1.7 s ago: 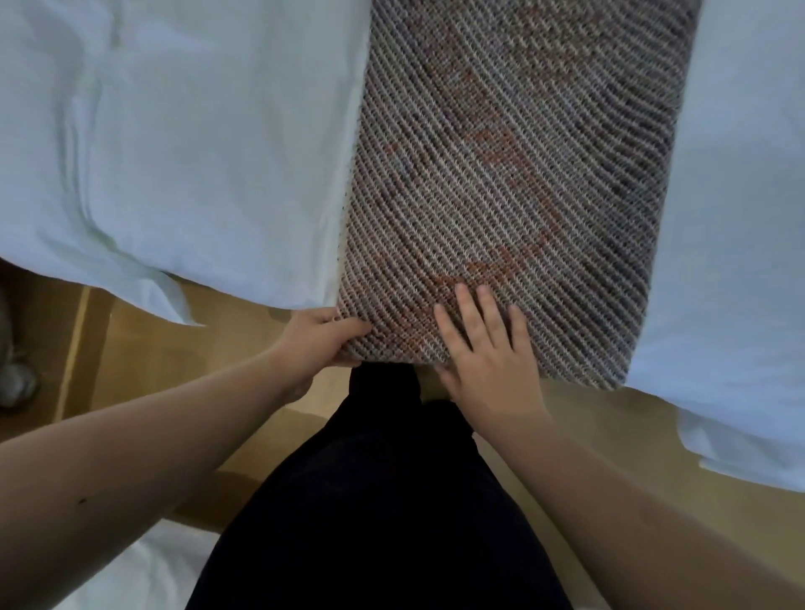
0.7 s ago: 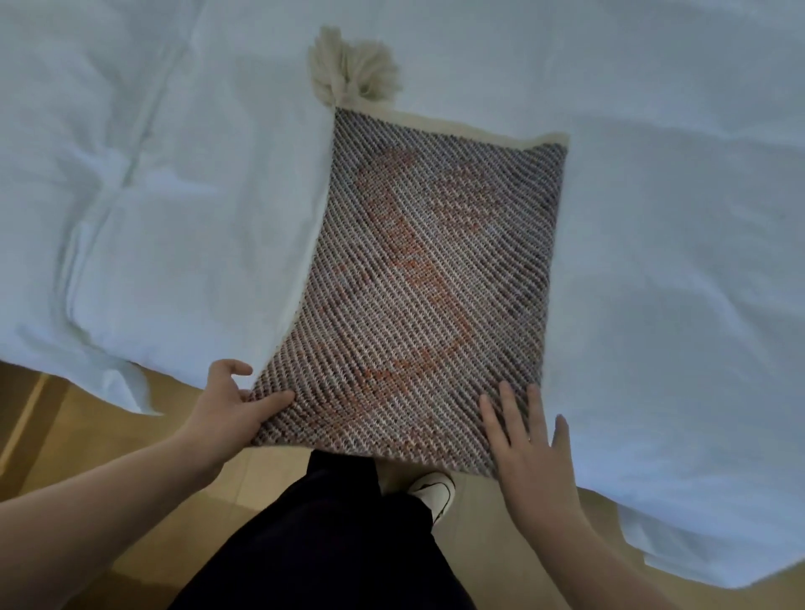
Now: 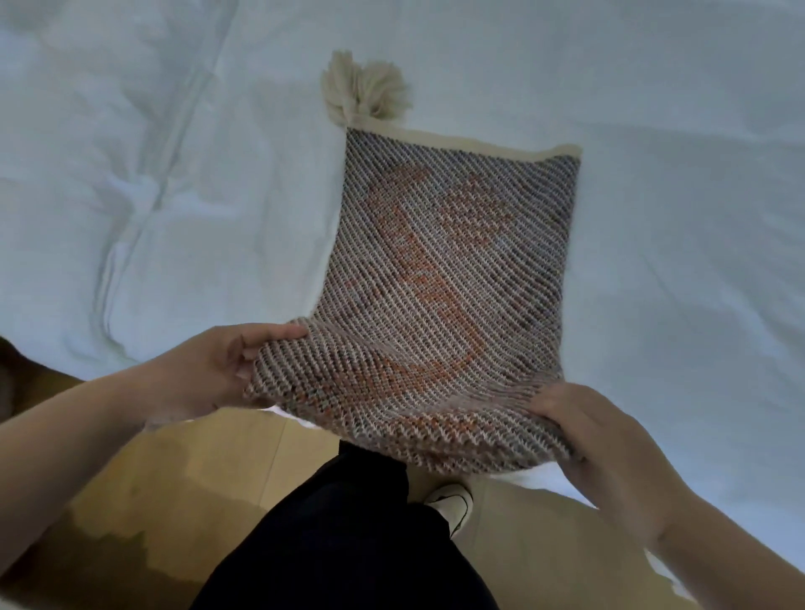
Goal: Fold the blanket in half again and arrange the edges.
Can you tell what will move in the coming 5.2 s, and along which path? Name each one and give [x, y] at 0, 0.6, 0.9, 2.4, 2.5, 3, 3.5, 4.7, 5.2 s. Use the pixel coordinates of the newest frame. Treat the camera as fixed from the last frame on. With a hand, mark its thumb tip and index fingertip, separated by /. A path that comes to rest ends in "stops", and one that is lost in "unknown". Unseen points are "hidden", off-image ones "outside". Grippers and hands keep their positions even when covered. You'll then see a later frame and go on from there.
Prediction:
brown diagonal-weave blanket with tassels: [443, 302] [452, 210] [452, 191] [461, 201] [463, 209] [466, 199] [467, 200] [463, 206] [462, 206]
left hand: [273, 410]/[309, 344] [363, 123]/[365, 147] [403, 122]/[380, 79] [462, 165]/[466, 145] [447, 168]/[439, 147] [444, 118]/[428, 111] [442, 189]/[441, 153] [413, 224]/[411, 185] [408, 218]/[400, 179]
right hand: [554, 428]/[521, 404] [575, 153]/[579, 166] [525, 120]/[565, 95] [468, 175]/[476, 145] [476, 183]/[493, 156] [524, 126]/[531, 119] [480, 194]/[513, 160] [495, 222]/[539, 191] [507, 223]/[546, 193]

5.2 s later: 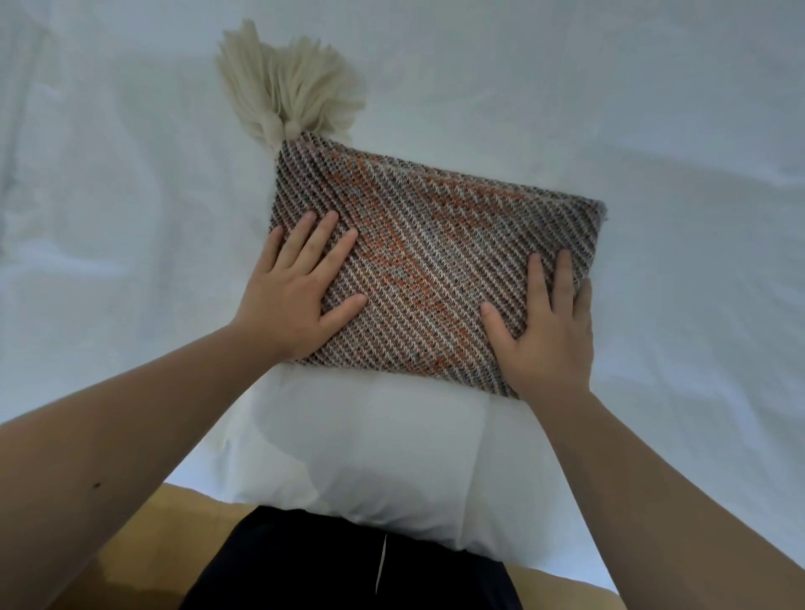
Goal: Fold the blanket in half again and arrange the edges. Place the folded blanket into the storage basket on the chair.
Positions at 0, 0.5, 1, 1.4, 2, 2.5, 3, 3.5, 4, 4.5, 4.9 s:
brown diagonal-weave blanket with tassels: [430, 274] [422, 281] [304, 565] hidden hidden hidden hidden hidden hidden hidden hidden
left hand: [361, 293]/[349, 229] [323, 234]/[310, 251] outside/[153, 392] unknown
right hand: [487, 303]/[536, 257] [515, 282]/[530, 285] [544, 578]/[585, 500] unknown

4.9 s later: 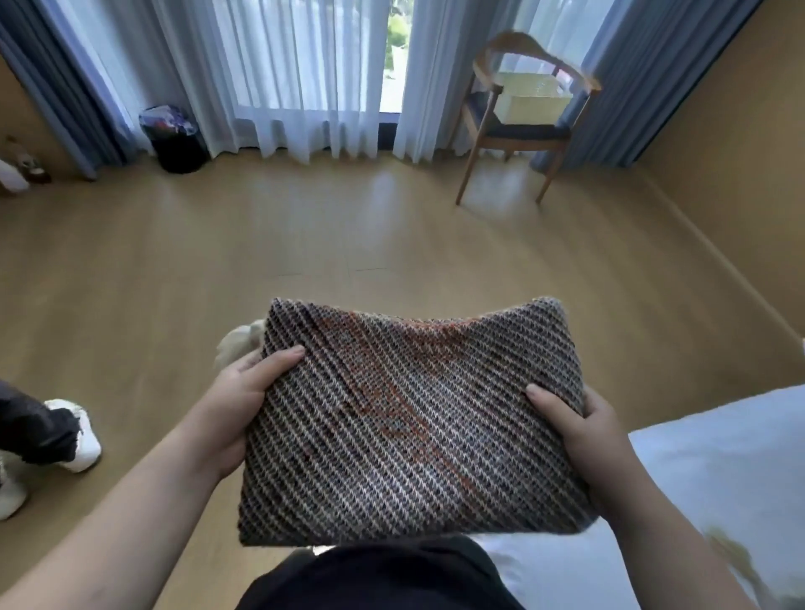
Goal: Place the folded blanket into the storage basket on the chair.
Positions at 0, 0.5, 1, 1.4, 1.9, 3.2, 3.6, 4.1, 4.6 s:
brown diagonal-weave blanket with tassels: [415, 425] [484, 182] [532, 88] [579, 62] [580, 47] [528, 91] [522, 107] [522, 108] [545, 54]
left hand: [302, 357]/[316, 351] [442, 135]/[432, 148] [498, 70]/[494, 75] [546, 46]/[544, 46] [544, 48]/[539, 52] [518, 82]/[506, 74] [513, 103]/[498, 103] [513, 102]/[499, 100] [552, 51]/[540, 54]
right hand: [520, 393]/[529, 381] [540, 166]/[543, 186] [575, 74]/[579, 91] [614, 57]/[618, 62] [605, 31]/[608, 34] [531, 95]/[534, 88] [527, 101]/[530, 97] [526, 104]/[529, 99] [554, 45]/[551, 55]

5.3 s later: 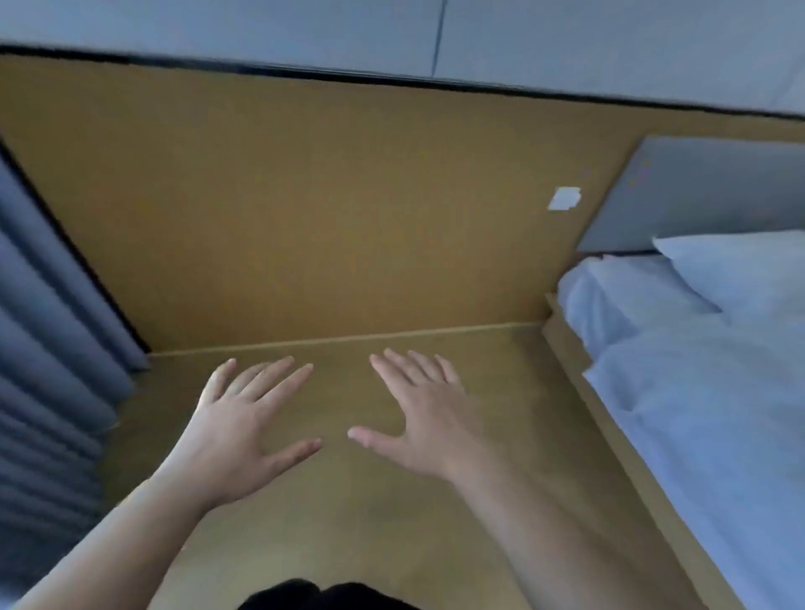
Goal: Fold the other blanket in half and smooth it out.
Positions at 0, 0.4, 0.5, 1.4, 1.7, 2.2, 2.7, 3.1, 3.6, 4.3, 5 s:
left hand: [318, 439]/[307, 373] [631, 368]/[630, 329] [686, 366]/[683, 335] outside outside outside outside outside outside outside outside
right hand: [349, 428]/[371, 348] [654, 376]/[679, 346] [717, 374]/[751, 358] outside outside outside outside outside outside outside outside

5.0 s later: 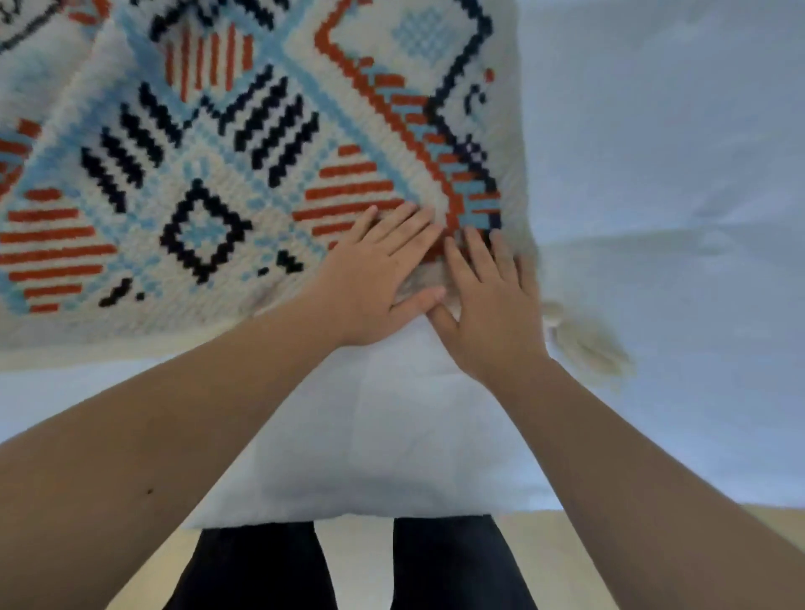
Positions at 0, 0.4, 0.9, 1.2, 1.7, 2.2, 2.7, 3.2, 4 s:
cream geometric-patterned blanket with tassels: [226, 138] [311, 120] [332, 144] [293, 148] [198, 78] [102, 47] [57, 96] outside outside
left hand: [439, 285]/[433, 224] [504, 307]/[501, 243] [569, 393]/[569, 354] [499, 351]/[486, 279] [71, 247]/[23, 191] outside outside outside outside
right hand: [424, 291]/[449, 245] [503, 322]/[512, 271] [644, 431]/[623, 395] [510, 388]/[516, 336] [131, 304]/[154, 228] outside/[0, 177] outside/[16, 279] outside [36, 41]/[63, 50]

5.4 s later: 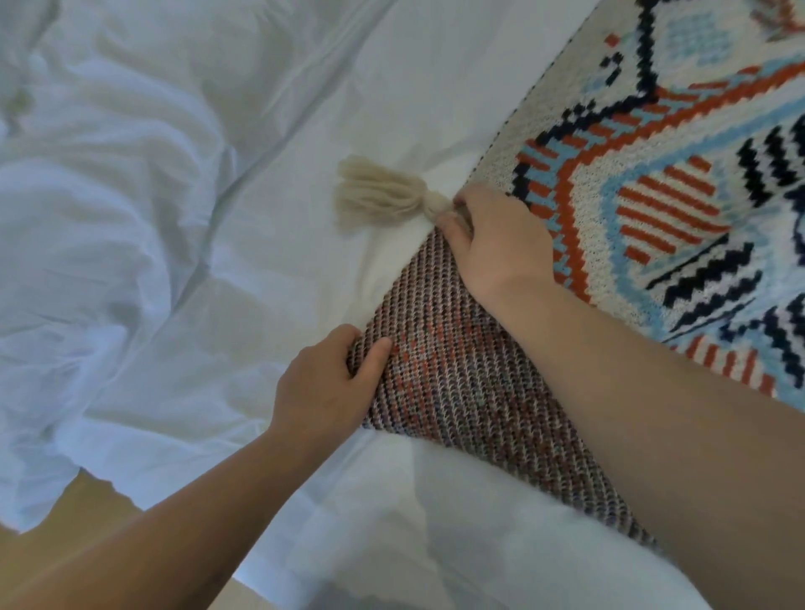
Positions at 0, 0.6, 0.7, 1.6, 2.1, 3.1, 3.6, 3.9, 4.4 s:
cream geometric-patterned blanket with tassels: [629, 252] [738, 357] [745, 378] outside outside outside outside outside [803, 375]
left hand: [386, 333]/[360, 362] [725, 525]/[720, 440] [798, 563]/[775, 479] outside outside [616, 461]/[539, 380] [461, 380]/[367, 371] [568, 422]/[529, 368] [444, 383]/[375, 365]
right hand: [437, 211]/[456, 209] [742, 542]/[771, 502] outside outside outside outside outside outside outside

